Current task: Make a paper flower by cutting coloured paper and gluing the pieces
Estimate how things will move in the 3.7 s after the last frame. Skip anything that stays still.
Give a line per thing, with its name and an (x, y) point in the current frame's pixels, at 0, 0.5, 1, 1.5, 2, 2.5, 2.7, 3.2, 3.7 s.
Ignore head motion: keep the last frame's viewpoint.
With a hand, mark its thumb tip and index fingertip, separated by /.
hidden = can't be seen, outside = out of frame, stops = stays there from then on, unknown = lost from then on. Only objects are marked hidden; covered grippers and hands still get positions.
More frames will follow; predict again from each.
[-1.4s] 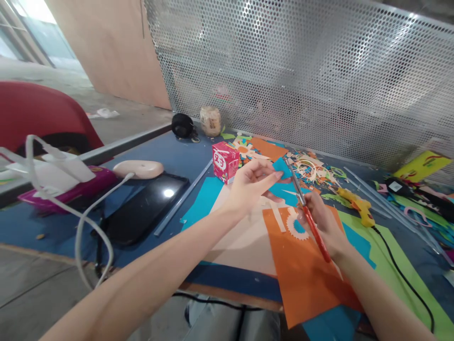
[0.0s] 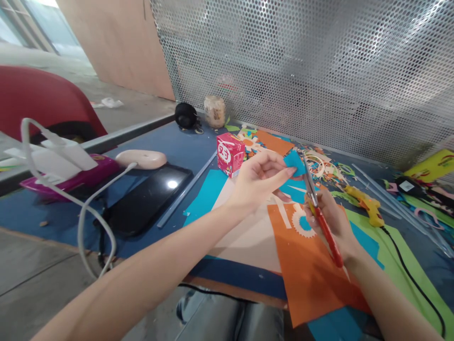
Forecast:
left hand: (298, 171)/(284, 166) (299, 174)/(288, 169) (298, 171)/(284, 168) (297, 170)/(284, 168) (298, 171)/(285, 168) (299, 172)/(288, 172) (300, 174)/(290, 170) (298, 172)/(288, 169) (302, 176)/(288, 175)

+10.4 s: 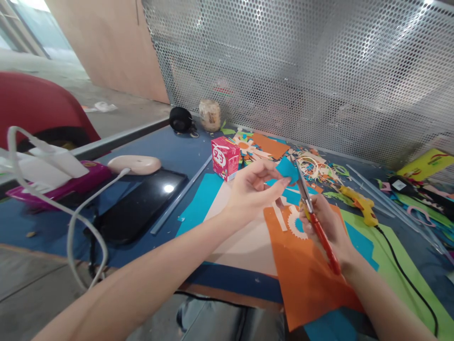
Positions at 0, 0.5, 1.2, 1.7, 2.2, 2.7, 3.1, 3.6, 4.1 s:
left hand: (293, 181)/(281, 179) (292, 177)/(277, 180) (287, 171)/(275, 176) (290, 174)/(276, 177) (289, 173)/(276, 176) (284, 170)/(277, 171) (287, 174)/(279, 175) stops

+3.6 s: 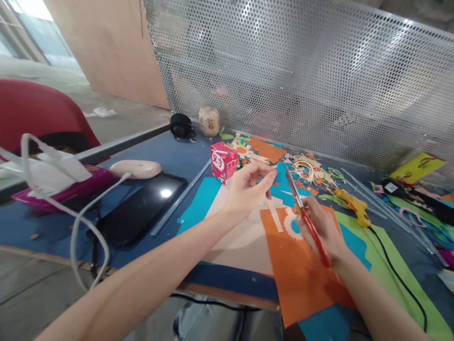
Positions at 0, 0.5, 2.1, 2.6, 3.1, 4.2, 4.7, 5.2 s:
small blue paper piece: (281, 173) (282, 175) (273, 165) (275, 165) (277, 169) stops
left hand: (279, 174)/(273, 176) (280, 177)/(275, 178) (270, 170)/(270, 156) (272, 170)/(270, 157) (276, 174)/(275, 162) stops

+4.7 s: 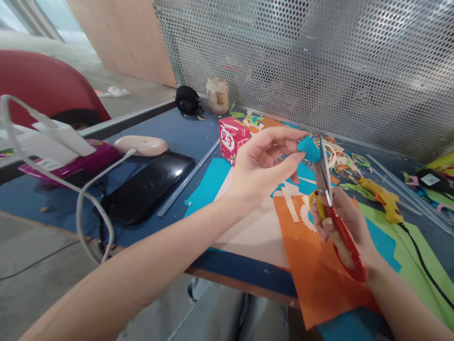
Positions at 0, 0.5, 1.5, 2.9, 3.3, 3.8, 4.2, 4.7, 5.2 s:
red and yellow handled scissors: (330, 207) (329, 206) (324, 204) (323, 204) (323, 204) (324, 202) (323, 203) (322, 201) (322, 199)
left hand: (308, 157)/(304, 139) (309, 157)/(302, 140) (305, 149)/(294, 121) (305, 152)/(291, 128) (303, 151)/(291, 128) (307, 155)/(296, 137) (313, 160)/(299, 141) (305, 155)/(292, 140) (298, 154)/(294, 141)
right hand: (322, 217)/(316, 210) (319, 215)/(319, 212) (311, 217)/(322, 213) (311, 212)/(320, 210) (311, 212)/(321, 210) (312, 210)/(323, 211) (312, 209)/(323, 210) (312, 208)/(321, 209) (312, 205)/(323, 208)

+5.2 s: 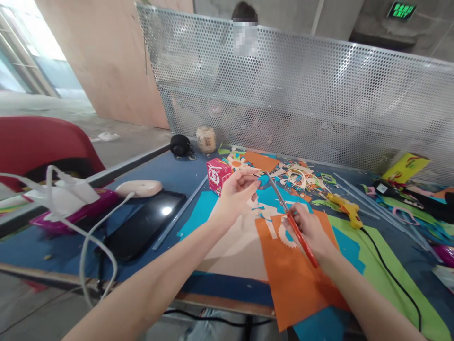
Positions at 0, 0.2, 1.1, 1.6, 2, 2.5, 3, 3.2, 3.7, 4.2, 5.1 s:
red and yellow handled scissors: (288, 214) (291, 213) (292, 204) (294, 204) (297, 202) (298, 203) (296, 204) (296, 204) (299, 202) (304, 201) (307, 201)
small blue paper piece: (264, 180) (264, 183) (280, 210) (281, 209) stops
left hand: (262, 183)/(259, 174) (262, 185)/(261, 174) (271, 213)/(282, 191) (274, 211)/(281, 190) (281, 212)/(280, 198) (279, 210)/(279, 198) (279, 209)/(277, 200) (280, 211)/(277, 201) (282, 212)/(281, 201) stops
right hand: (281, 220)/(290, 221) (283, 217)/(291, 219) (282, 216)/(296, 209) (282, 216)/(297, 207) (283, 215)/(298, 204) (282, 217)/(297, 205) stops

